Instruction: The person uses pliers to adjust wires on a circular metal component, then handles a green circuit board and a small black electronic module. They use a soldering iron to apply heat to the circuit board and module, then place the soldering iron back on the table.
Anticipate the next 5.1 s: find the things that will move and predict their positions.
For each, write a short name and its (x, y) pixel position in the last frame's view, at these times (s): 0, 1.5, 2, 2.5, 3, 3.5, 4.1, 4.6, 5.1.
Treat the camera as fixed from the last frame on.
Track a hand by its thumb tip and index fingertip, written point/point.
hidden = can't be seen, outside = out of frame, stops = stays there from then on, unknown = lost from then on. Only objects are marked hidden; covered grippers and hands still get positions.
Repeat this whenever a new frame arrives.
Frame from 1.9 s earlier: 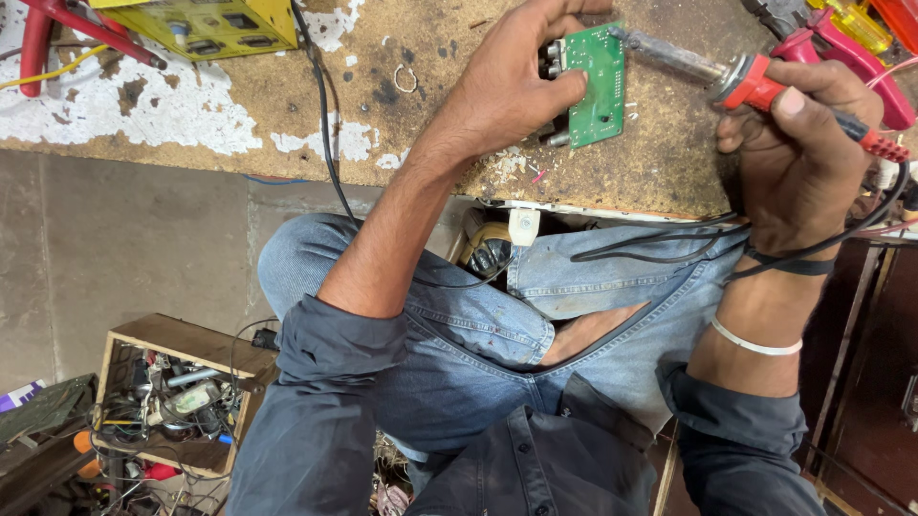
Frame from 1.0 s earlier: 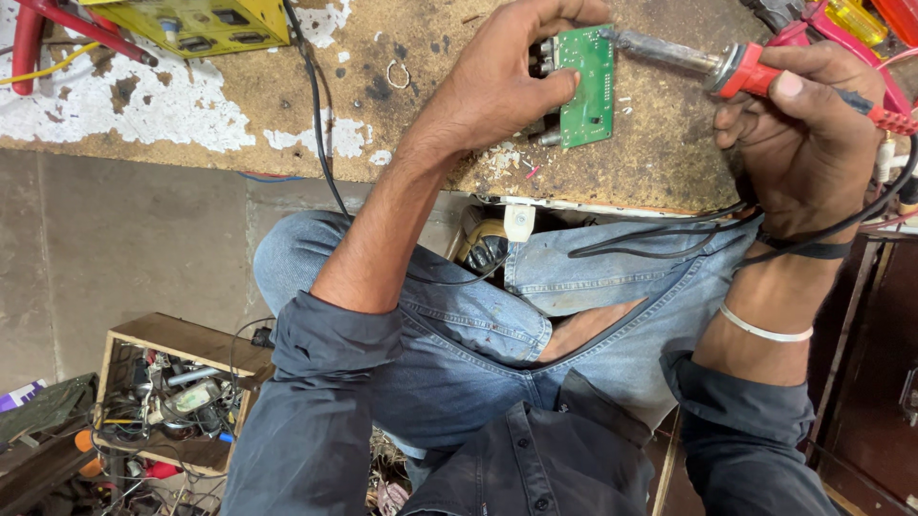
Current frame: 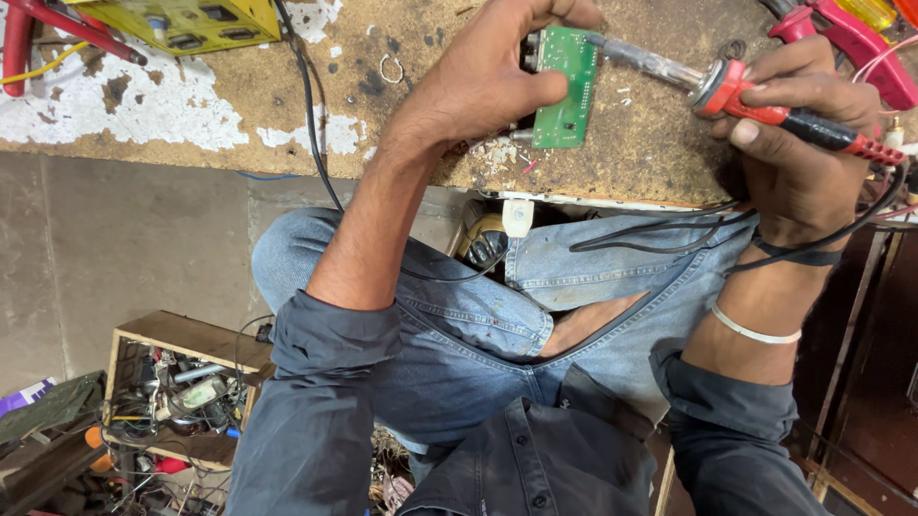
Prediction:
green circuit board: (567, 89) (555, 99) (543, 107) (545, 105) (547, 105) (549, 106) (553, 85) (596, 39) (599, 50)
red and black soldering iron: (724, 90) (719, 95) (707, 103) (700, 105) (699, 100) (701, 97) (708, 89) (732, 75) (728, 79)
left hand: (552, 84)/(586, 23) (559, 27)/(561, 29) (548, 21)/(560, 44) (545, 27)/(553, 38) unknown
right hand: (735, 132)/(754, 103) (721, 134)/(748, 108) (714, 142)/(739, 119) (698, 138)/(724, 121) (694, 137)/(722, 120) (697, 134)/(726, 116) (746, 107)/(737, 96) (769, 101)/(764, 82) (760, 102)/(757, 82)

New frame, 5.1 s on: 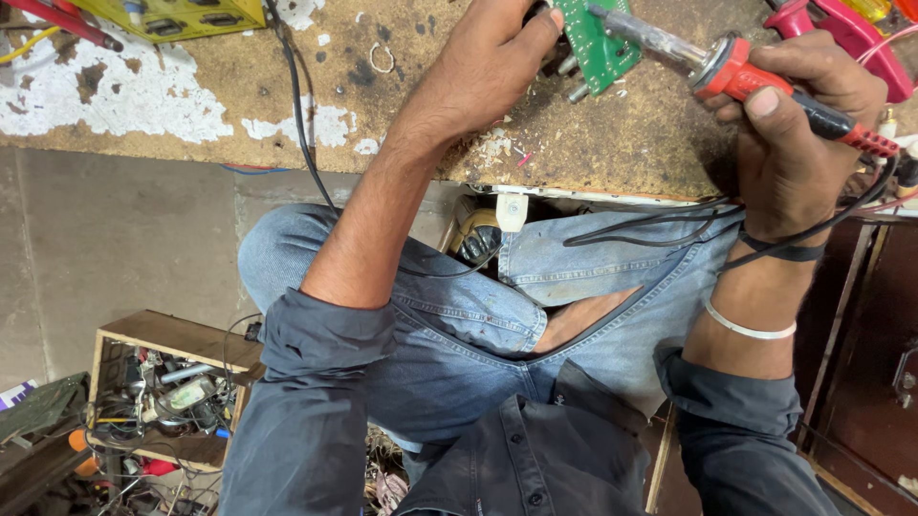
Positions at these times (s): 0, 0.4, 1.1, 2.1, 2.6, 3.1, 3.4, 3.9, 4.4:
green circuit board: (597, 40) (596, 39) outside (606, 8) (608, 26) (604, 27) (600, 33) (588, 37) (585, 36)
red and black soldering iron: (727, 70) (720, 73) (740, 72) (757, 64) (736, 68) (735, 70) (732, 71) (722, 68) (710, 77)
left hand: (553, 13)/(558, 14) (557, 15)/outside (584, 37)/outside (585, 14)/outside (584, 27)/outside (576, 12)/outside (569, 2)/outside (565, 3)/outside (561, 2)/outside
right hand: (760, 93)/(756, 73) (754, 102)/(754, 78) (778, 96)/(772, 72) (786, 95)/(789, 65) (762, 103)/(773, 70) (763, 105)/(776, 66) (752, 107)/(766, 79) (752, 95)/(750, 62) (726, 109)/(738, 78)

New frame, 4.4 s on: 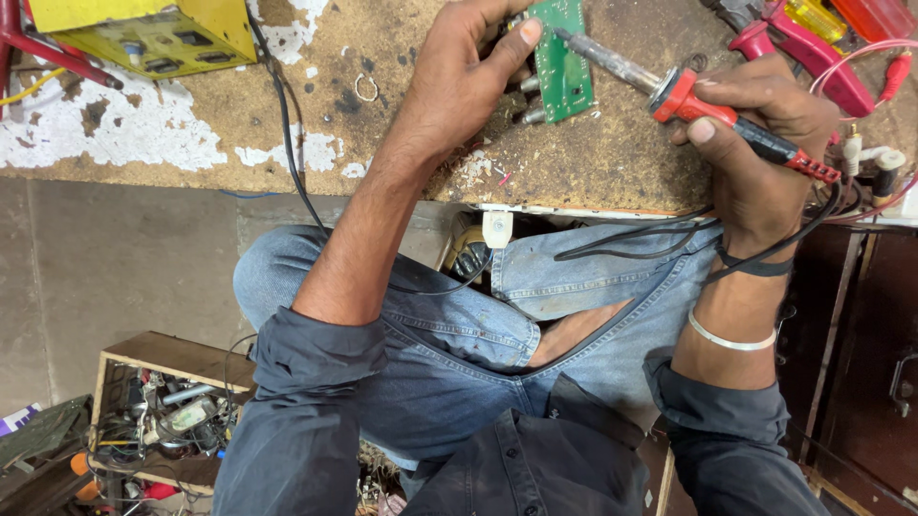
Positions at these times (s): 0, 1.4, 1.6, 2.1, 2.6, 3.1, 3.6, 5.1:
green circuit board: (559, 60) (585, 66) (586, 68) (582, 74) (588, 70) (587, 69) (590, 75) (581, 3)
red and black soldering iron: (677, 96) (701, 96) (704, 98) (696, 101) (709, 95) (708, 94) (710, 97) (730, 72)
left hand: (535, 30)/(549, 18) (575, 65)/(554, 64) (575, 68)/(545, 64) (573, 71)/(550, 67) (577, 64)/(565, 48) (582, 75)/(541, 69) (577, 75)/(561, 66) (565, 38)/outside
right hand: (693, 126)/(704, 97) (721, 130)/(727, 99) (722, 128)/(729, 97) (717, 131)/(723, 100) (728, 124)/(739, 90) (731, 121)/(741, 90) (733, 123)/(741, 93) (764, 101)/(763, 76)

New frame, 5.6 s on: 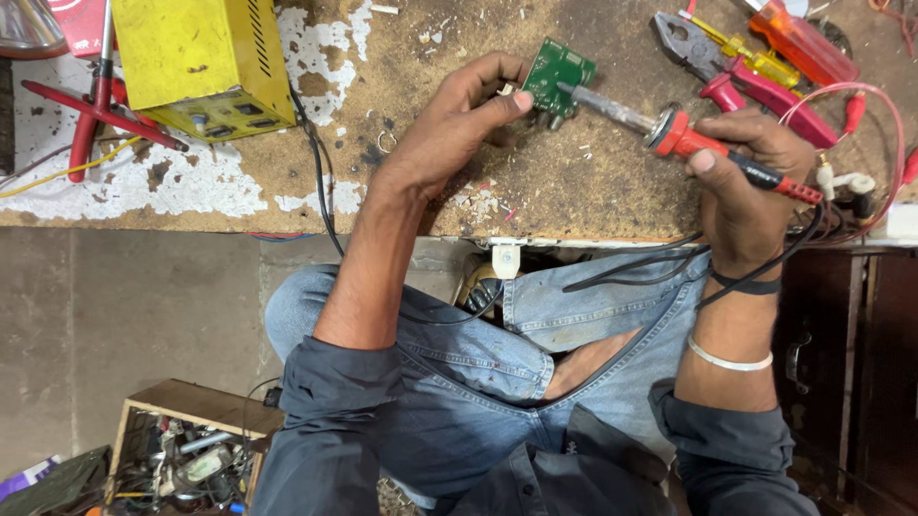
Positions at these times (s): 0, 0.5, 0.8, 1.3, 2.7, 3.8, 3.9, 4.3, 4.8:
green circuit board: (558, 80) (553, 83) (558, 88) (557, 99) (558, 95) (556, 89) (559, 88) (550, 70) (546, 85)
red and black soldering iron: (673, 133) (669, 140) (667, 141) (658, 147) (663, 150) (669, 145) (671, 148) (661, 147) (661, 146)
left hand: (532, 101)/(539, 87) (540, 143)/(533, 101) (542, 141)/(534, 114) (528, 115)/(543, 106) (530, 129)/(525, 124) (530, 112)/(534, 109) (530, 113)/(535, 105) (514, 103)/(525, 96) (515, 109)/(529, 103)
right hand: (702, 155)/(707, 134) (695, 161)/(704, 135) (695, 163)/(703, 138) (682, 169)/(694, 143) (683, 177)/(691, 145) (689, 173)/(701, 141) (691, 174)/(703, 142) (682, 175)/(695, 143) (686, 173)/(695, 141)

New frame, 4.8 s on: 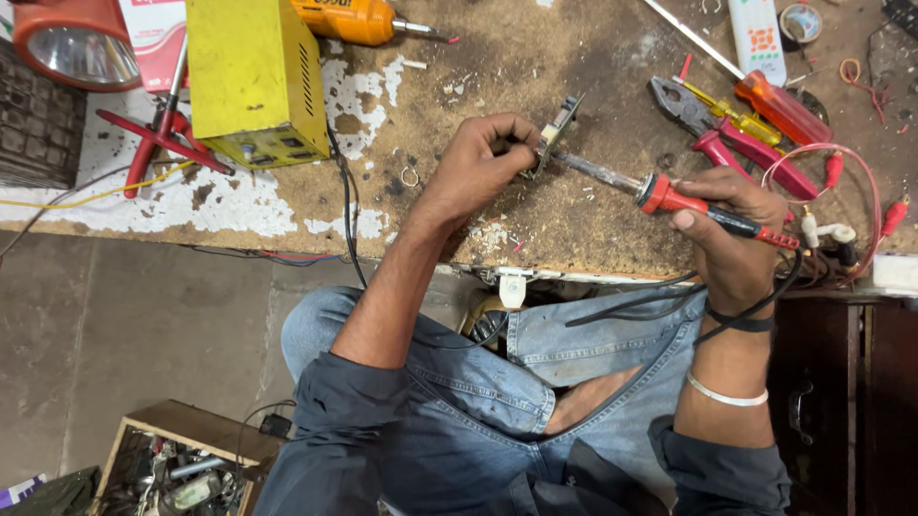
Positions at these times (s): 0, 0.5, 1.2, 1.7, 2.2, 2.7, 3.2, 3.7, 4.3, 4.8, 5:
green circuit board: (555, 136) (556, 128) (557, 137) (563, 138) (567, 144) (569, 144) (569, 145) (568, 142) (567, 124) stops
left hand: (527, 155)/(540, 150) (528, 147)/(529, 149) (532, 153)/(528, 158) (537, 153)/(553, 159) (531, 157)/(547, 141) (527, 156)/(544, 137) (530, 155)/(544, 138) (537, 149)/(550, 144) (532, 134)/(550, 132) (538, 139)/(553, 123) (542, 142)/(559, 129)

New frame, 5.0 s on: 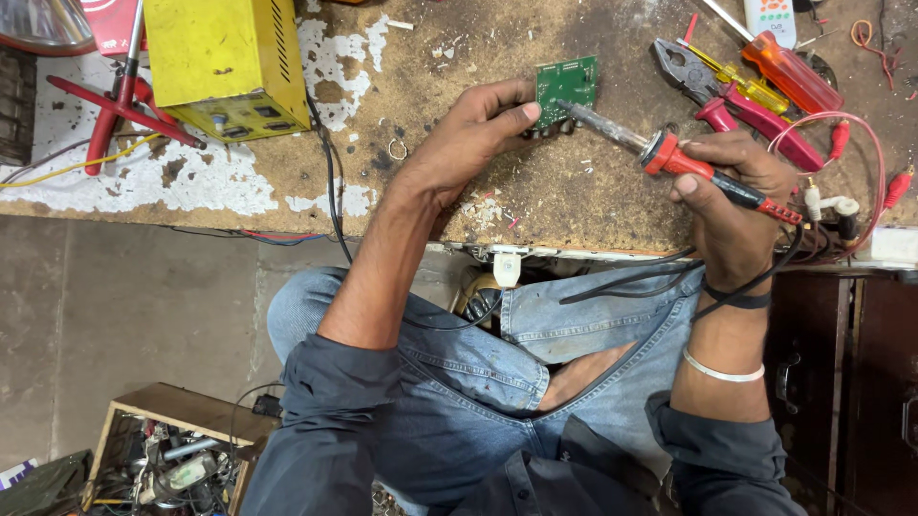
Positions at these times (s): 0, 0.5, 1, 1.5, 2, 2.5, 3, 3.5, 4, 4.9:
green circuit board: (565, 93) (569, 97) (568, 100) (571, 91) (566, 95) (565, 93) (567, 95) (569, 75) stops
left hand: (538, 113)/(555, 99) (542, 121)/(556, 115) (544, 128)/(555, 120) (548, 125)/(553, 121) (545, 134)/(542, 121) (544, 128)/(541, 117) (547, 123)/(545, 113) (549, 104)/(543, 94) (548, 116)/(542, 100) (546, 122)/(534, 107)
right hand: (686, 180)/(693, 161) (679, 188)/(691, 161) (674, 193)/(687, 164) (672, 188)/(689, 158) (678, 189)/(694, 159) (676, 189)/(692, 159) (679, 187)/(692, 156) (683, 170)/(696, 139) (677, 175)/(690, 144) (675, 175)/(690, 143)

